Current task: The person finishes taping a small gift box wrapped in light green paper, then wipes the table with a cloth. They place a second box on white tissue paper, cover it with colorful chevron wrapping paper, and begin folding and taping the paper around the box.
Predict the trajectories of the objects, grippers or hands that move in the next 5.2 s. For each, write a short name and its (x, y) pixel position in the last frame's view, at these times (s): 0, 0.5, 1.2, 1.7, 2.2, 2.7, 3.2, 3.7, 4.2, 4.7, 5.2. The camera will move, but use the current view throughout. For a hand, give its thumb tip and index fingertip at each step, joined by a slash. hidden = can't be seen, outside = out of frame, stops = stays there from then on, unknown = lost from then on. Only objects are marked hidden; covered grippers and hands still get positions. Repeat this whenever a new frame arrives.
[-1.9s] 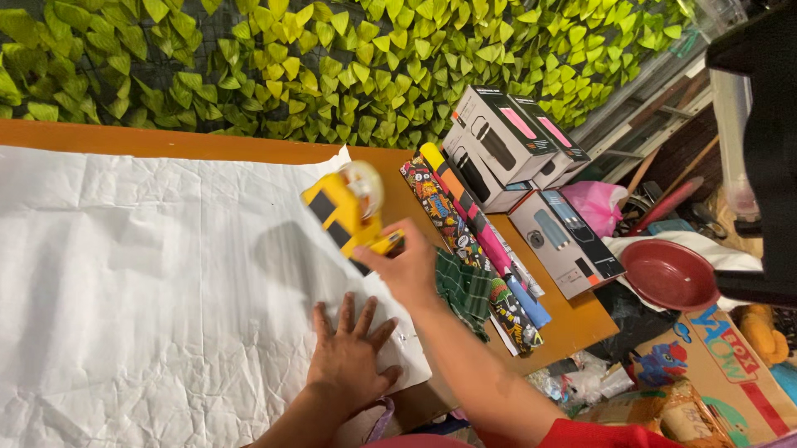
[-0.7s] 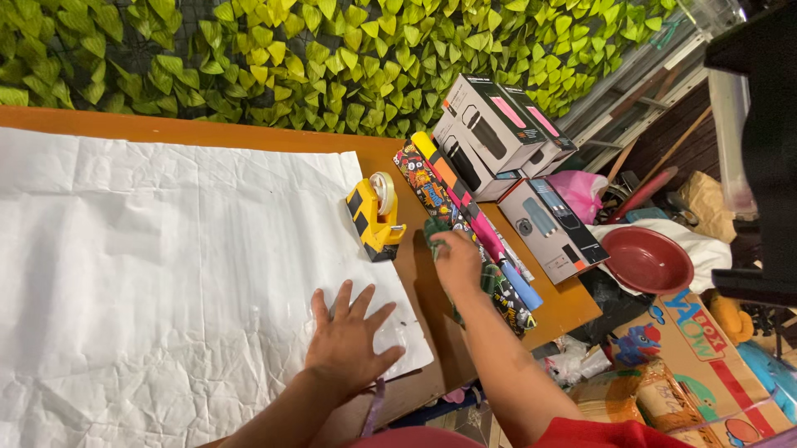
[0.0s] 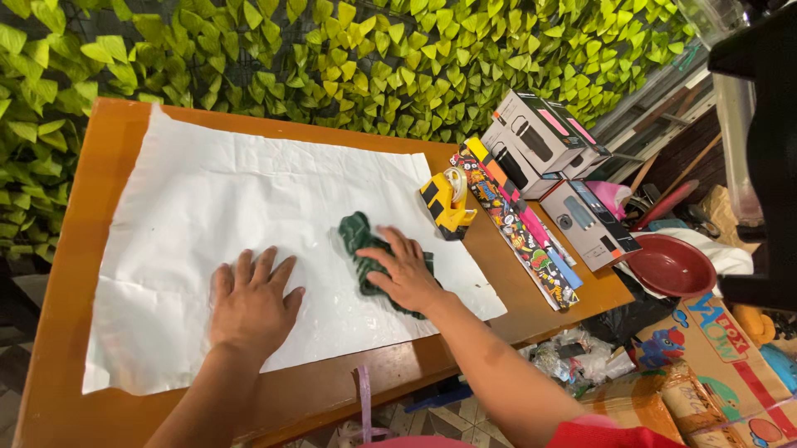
green plaid cloth: (377, 261) (400, 265) (330, 281) (382, 275) (374, 251) (202, 265) (305, 239) (351, 207) (174, 175) (160, 173) (334, 199)
left hand: (296, 288)/(285, 254) (300, 291)/(289, 257) (292, 292)/(281, 258) (290, 296)/(280, 264) (202, 305)/(210, 269) (123, 341)/(50, 283) (99, 346)/(99, 267) (222, 300)/(211, 245) (225, 307)/(205, 247) (216, 293)/(195, 246) (256, 279)/(221, 240)
right hand: (368, 273)/(361, 251) (390, 273)/(389, 247) (316, 299)/(307, 263) (351, 285)/(358, 251) (351, 243)/(365, 218) (196, 275)/(190, 232) (293, 230)/(311, 204) (335, 199)/(350, 179) (154, 180)/(151, 146) (151, 193)/(137, 158) (313, 196)/(325, 172)

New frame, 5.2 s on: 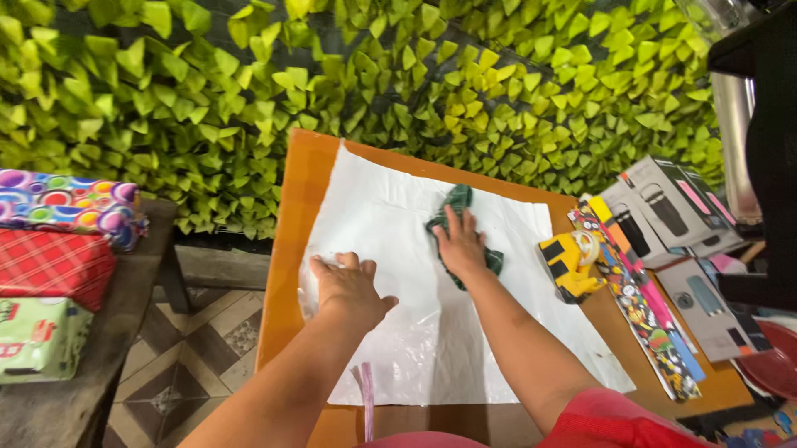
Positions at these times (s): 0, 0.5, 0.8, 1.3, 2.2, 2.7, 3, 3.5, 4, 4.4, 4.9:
green plaid cloth: (462, 236) (499, 247) (530, 242) (468, 250) (444, 284) (488, 306) (490, 311) (433, 304) (434, 312) (552, 324) (414, 341)
left hand: (393, 300)/(365, 258) (414, 298)/(431, 262) (444, 314)/(434, 274) (442, 298)/(433, 261) (397, 287)/(388, 252) (406, 269)/(394, 243) (397, 263)/(388, 241) (398, 257)/(393, 239) (404, 260)/(396, 244) (406, 264)/(399, 246) (409, 263)/(402, 236)
right hand: (436, 228)/(449, 207) (478, 240)/(482, 217) (506, 224)/(524, 213) (440, 250)/(443, 218) (420, 290)/(425, 254) (458, 292)/(478, 267) (460, 305)/(472, 274) (408, 322)/(411, 282) (390, 329)/(399, 282) (522, 290)/(550, 279) (448, 289)/(445, 249)

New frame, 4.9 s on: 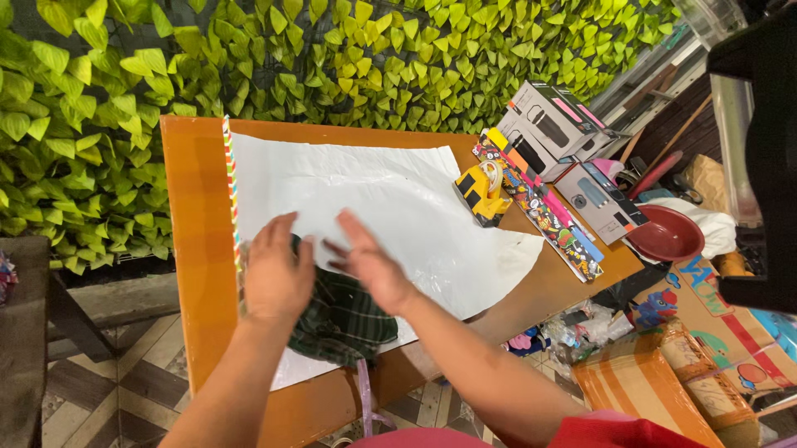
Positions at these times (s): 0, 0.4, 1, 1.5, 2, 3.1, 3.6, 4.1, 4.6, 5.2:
green plaid cloth: (336, 317) (294, 315) (333, 324) (372, 260) (433, 243) (563, 226) (547, 237) (547, 237) (521, 235) (544, 183)
black and grey box with blue tumbler picture: (599, 202) (599, 202) (599, 202) (599, 202) (599, 202) (599, 202) (597, 215) (584, 149) (392, 218) (396, 225)
left hand: (308, 239)/(294, 213) (351, 305)/(332, 267) (370, 313)/(368, 286) (383, 240)/(378, 223) (445, 210)/(427, 197) (624, 250)/(627, 227) (668, 246)/(663, 230) (664, 205)/(609, 169) (452, 232)/(404, 218) (478, 290)/(423, 239)
right hand: (356, 254)/(345, 214) (393, 249)/(383, 234) (405, 224)/(392, 217) (428, 257)/(421, 240) (478, 270)/(480, 225) (639, 236)/(671, 223) (637, 247)/(659, 225) (630, 220)/(672, 194) (519, 247)/(523, 217) (556, 188)/(560, 173)

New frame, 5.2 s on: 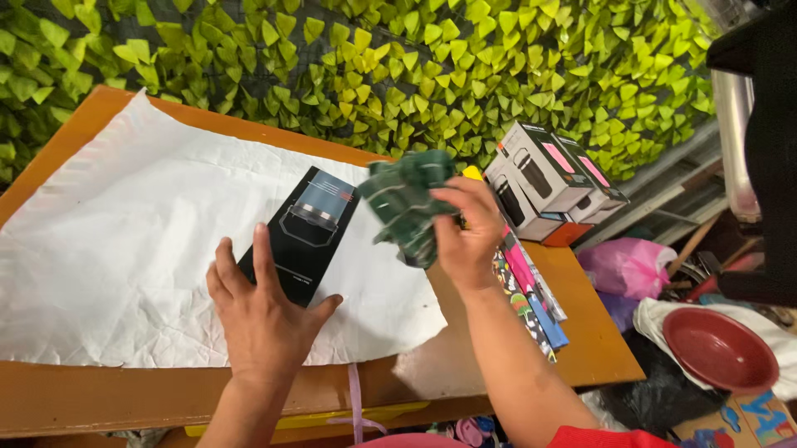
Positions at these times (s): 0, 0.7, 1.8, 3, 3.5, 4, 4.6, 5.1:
green plaid cloth: (408, 203) (255, 240) (233, 206) (362, 199) (290, 275) (343, 182) (343, 189) (299, 280)
black and grey box with blue tumbler picture: (303, 233) (300, 199) (286, 221) (262, 207) (290, 202) stops
left hand: (335, 309)/(256, 232) (288, 272)/(238, 232) (267, 275)/(192, 209) (266, 264)/(178, 206) (283, 207)/(248, 169) (285, 212)/(252, 172) stops
right hand: (445, 217)/(439, 198) (258, 241)/(266, 237) (239, 224)/(235, 193) (380, 170)/(372, 165) (319, 241)/(324, 223) (354, 164)/(340, 164) (354, 167)/(336, 171) (324, 244)/(324, 231)

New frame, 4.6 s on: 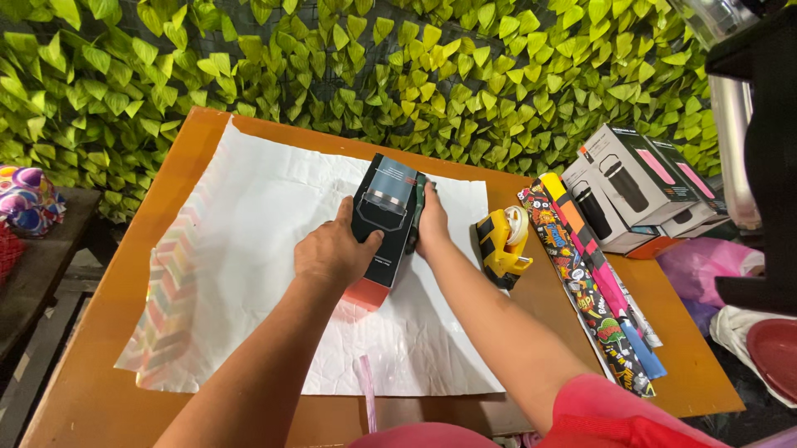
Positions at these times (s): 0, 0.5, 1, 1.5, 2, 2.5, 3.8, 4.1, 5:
green plaid cloth: (420, 205) (384, 300) (388, 285) (390, 231) (333, 267) (340, 170) (341, 191) (343, 171) (338, 198)
black and grey box with blue tumbler picture: (384, 228) (380, 228) (376, 229) (414, 257) (376, 235) (377, 237) (381, 238) (381, 234) (388, 251)
left hand: (378, 236)/(342, 197) (377, 237)/(342, 199) (375, 235)/(339, 198) (384, 226)/(363, 190) (335, 281)/(330, 252) (349, 186)/(350, 168) (353, 209)/(355, 187) (353, 189)/(355, 172) (336, 203)/(338, 199)
right hand: (429, 182)/(409, 185) (408, 265)/(402, 248) (408, 255)/(403, 240) (452, 210)/(421, 179) (357, 261)/(376, 217) (358, 266)/(382, 222) (360, 267)/(384, 222) (355, 268)/(387, 218) (404, 295)/(403, 223)

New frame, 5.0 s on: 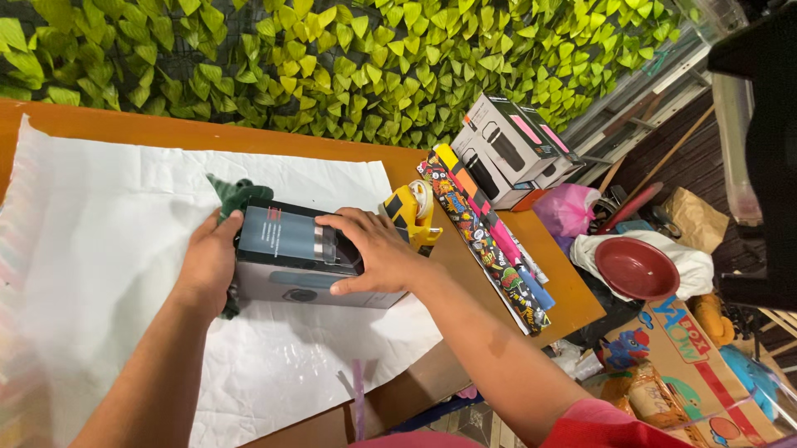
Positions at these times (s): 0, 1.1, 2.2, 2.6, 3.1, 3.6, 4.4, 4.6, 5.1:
green plaid cloth: (237, 202) (185, 159) (408, 231) (399, 269) (378, 271) (418, 226) (334, 306) (363, 261) (473, 260)
black and grey box with blue tumbler picture: (311, 253) (291, 257) (297, 237) (348, 221) (349, 207) (343, 223) (323, 216) (283, 220) (323, 242)
left hand: (236, 209)/(235, 202) (215, 177)/(193, 167) (388, 278)/(379, 176) (433, 215)/(366, 122) (438, 192)/(364, 101) (422, 200)/(352, 120) (407, 190)/(337, 110) (382, 180)/(302, 122) (362, 202)/(313, 153)
right hand: (338, 297)/(323, 220) (317, 289)/(303, 209) (420, 230)/(399, 212) (402, 213)/(368, 190) (397, 217)/(360, 198) (442, 180)/(407, 158) (339, 248)/(311, 251) (400, 229)/(376, 229) (487, 233)/(493, 224)

